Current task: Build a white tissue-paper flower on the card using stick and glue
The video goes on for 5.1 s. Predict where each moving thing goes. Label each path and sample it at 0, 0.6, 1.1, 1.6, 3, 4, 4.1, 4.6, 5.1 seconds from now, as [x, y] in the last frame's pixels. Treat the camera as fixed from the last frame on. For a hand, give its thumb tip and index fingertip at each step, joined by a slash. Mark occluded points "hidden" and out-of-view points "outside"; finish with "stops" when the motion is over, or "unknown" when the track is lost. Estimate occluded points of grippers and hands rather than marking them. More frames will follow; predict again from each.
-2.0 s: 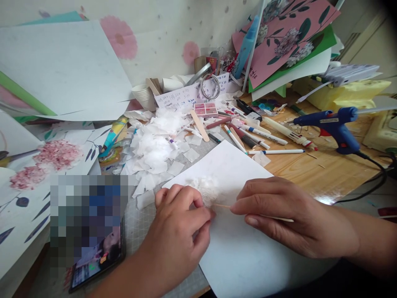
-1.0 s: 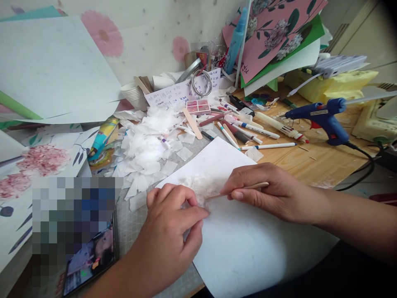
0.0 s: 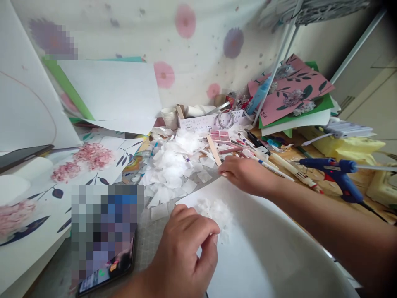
pointed wooden craft stick: hidden hidden hidden hidden [311, 267] [301, 219] [279, 219] [258, 224] [255, 228]
small white tissue square: [204, 175] [204, 175] [204, 175] [203, 178] [223, 253] [226, 234] [225, 233] [224, 233] hidden
left hand: [209, 231]/[218, 241] [204, 229]/[212, 234] [199, 216]/[206, 224] [199, 214]/[204, 223] [226, 259]/[226, 267] [219, 229]/[218, 237] [219, 229]/[218, 235] [221, 228]/[218, 232] [212, 218]/[215, 218]
right hand: [225, 173]/[224, 177] [211, 177]/[211, 180] [211, 172]/[210, 175] [208, 179]/[208, 183] outside/[278, 292] [288, 198]/[270, 215] [273, 218]/[265, 230] [249, 231]/[247, 233] [241, 231]/[242, 238]

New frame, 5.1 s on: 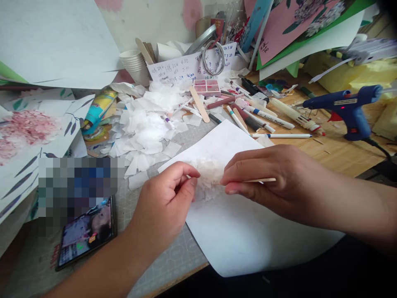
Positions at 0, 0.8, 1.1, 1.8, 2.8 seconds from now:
pointed wooden craft stick: [243, 181] [254, 181] [250, 193] [279, 162] [321, 177]
white card sheet: [239, 207] [240, 208] [240, 210] [264, 212] [258, 209]
white tissue-paper flower: [207, 179] [204, 179] [202, 178] [215, 168] [206, 163]
left hand: [194, 179]/[198, 179] [191, 178]/[196, 178] [184, 170]/[186, 168] [191, 177]/[191, 160] [177, 171]/[187, 162]
right hand: [226, 187]/[228, 194] [243, 190]/[238, 192] [240, 195]/[233, 200] [273, 161]/[265, 173] [307, 203]/[307, 177]

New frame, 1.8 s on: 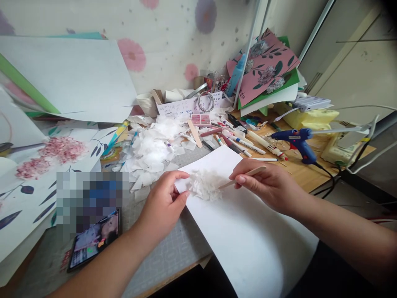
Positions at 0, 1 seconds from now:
pointed wooden craft stick: [241, 178] [284, 192]
white card sheet: [239, 217] [244, 225]
left hand: [187, 190]/[187, 177] [176, 185]/[184, 179]
right hand: [236, 177]/[235, 186] [276, 213]/[276, 193]

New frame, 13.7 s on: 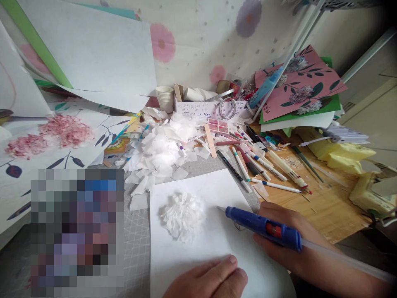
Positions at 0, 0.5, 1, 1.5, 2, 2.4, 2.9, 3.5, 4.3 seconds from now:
blue hot glue gun: [264, 227] [263, 229] [263, 226] [258, 223] [255, 227] [254, 230] [257, 228] [254, 219] [260, 228]
right hand: [259, 235]/[263, 240] [259, 236]/[266, 243] [263, 233]/[266, 240] [272, 232]/[270, 241] [266, 239]/[268, 244] [268, 241]/[266, 247] [273, 240]/[270, 246] [268, 229]/[266, 235] [272, 239]/[274, 246]

